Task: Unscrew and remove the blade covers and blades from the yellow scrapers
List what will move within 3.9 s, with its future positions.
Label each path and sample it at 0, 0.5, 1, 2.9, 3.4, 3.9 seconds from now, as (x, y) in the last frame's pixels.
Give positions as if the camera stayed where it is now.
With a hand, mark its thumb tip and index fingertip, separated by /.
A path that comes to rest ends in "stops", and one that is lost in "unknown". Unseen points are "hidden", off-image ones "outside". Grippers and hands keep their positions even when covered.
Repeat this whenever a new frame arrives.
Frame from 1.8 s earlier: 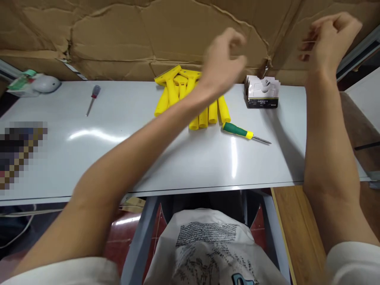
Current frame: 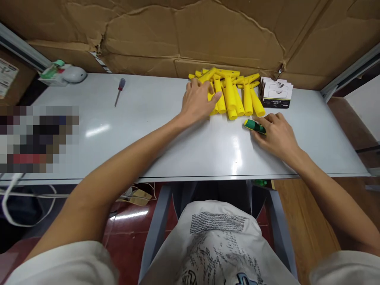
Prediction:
green and yellow screwdriver: (259, 128) (320, 75) (306, 91) (263, 128) stops
bunch of yellow scrapers: (229, 93) (231, 91) (231, 91) (217, 94) (216, 94) (221, 87)
yellow scraper: (208, 83) (213, 109) (218, 132) stops
left hand: (220, 95)/(212, 93) (197, 121)/(206, 109) (203, 133)/(214, 130) (220, 113)/(216, 89) (220, 114)/(216, 90) (216, 96)/(210, 79)
right hand: (254, 129)/(254, 119) (329, 68)/(363, 14) (291, 74)/(300, 67) unknown

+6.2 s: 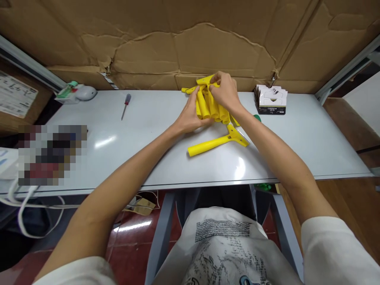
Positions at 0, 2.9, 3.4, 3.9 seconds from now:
green and yellow screwdriver: (258, 119) (279, 108) (253, 108) hidden
bunch of yellow scrapers: (211, 101) (224, 100) stops
left hand: (218, 123)/(206, 84) (212, 139)/(218, 136) (214, 139)/(223, 137) (215, 139)/(224, 134)
right hand: (212, 86)/(208, 83) (273, 113)/(270, 91) (246, 117)/(255, 91) unknown

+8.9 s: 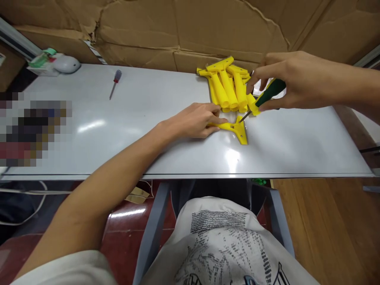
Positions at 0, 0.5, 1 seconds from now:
green and yellow screwdriver: (264, 97) (278, 103) (271, 116)
right hand: (255, 106)/(250, 94) (265, 115)/(258, 107) (264, 119)/(262, 117)

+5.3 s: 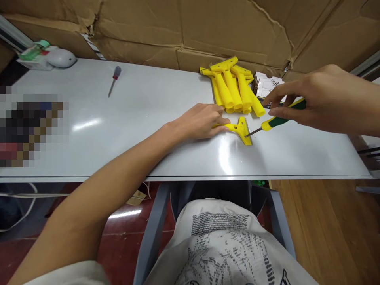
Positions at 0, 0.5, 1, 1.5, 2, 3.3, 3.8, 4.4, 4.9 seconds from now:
green and yellow screwdriver: (277, 120) (287, 123) (297, 126) (306, 128) stops
yellow scraper: (227, 126) (228, 128) (225, 122) (220, 120) (216, 118) (217, 122) (205, 125) (210, 121) (200, 122)
yellow blade cover: hidden hidden (247, 137) (247, 137) (247, 137) (247, 137) (247, 137) (253, 132) (263, 136)
metal scraper blade: hidden hidden hidden (242, 134) (242, 134) (242, 134) (242, 134) (246, 120) (255, 122)
left hand: (226, 128)/(224, 128) (225, 130)/(222, 130) (221, 122)/(223, 122) (219, 123)/(215, 122) (215, 121)/(212, 119) (216, 126)/(214, 124) (208, 126)/(200, 128) (212, 124)/(209, 121) (240, 139)/(240, 134)

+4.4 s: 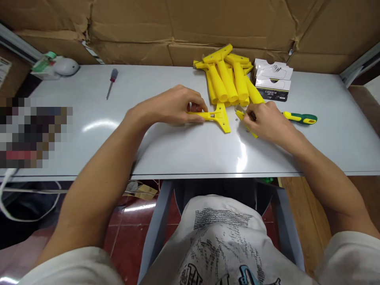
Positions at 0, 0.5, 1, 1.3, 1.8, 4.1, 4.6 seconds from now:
yellow scraper: (204, 116) (193, 118) (193, 118) (193, 118) (193, 118) (218, 123) (179, 104)
yellow blade cover: (248, 125) (255, 130) stops
metal scraper blade: (242, 113) (252, 115) (255, 117) (254, 118) hidden hidden (256, 119)
left hand: (206, 119)/(204, 117) (237, 134)/(238, 129) (236, 137)/(234, 140) (239, 138)/(239, 146) (236, 121)/(240, 130) (215, 127)/(215, 122) (199, 94)/(196, 95)
right hand: (246, 116)/(247, 124) (254, 107)/(260, 118) (255, 117)/(250, 119) (245, 118)/(253, 120) (232, 119)/(240, 125) unknown

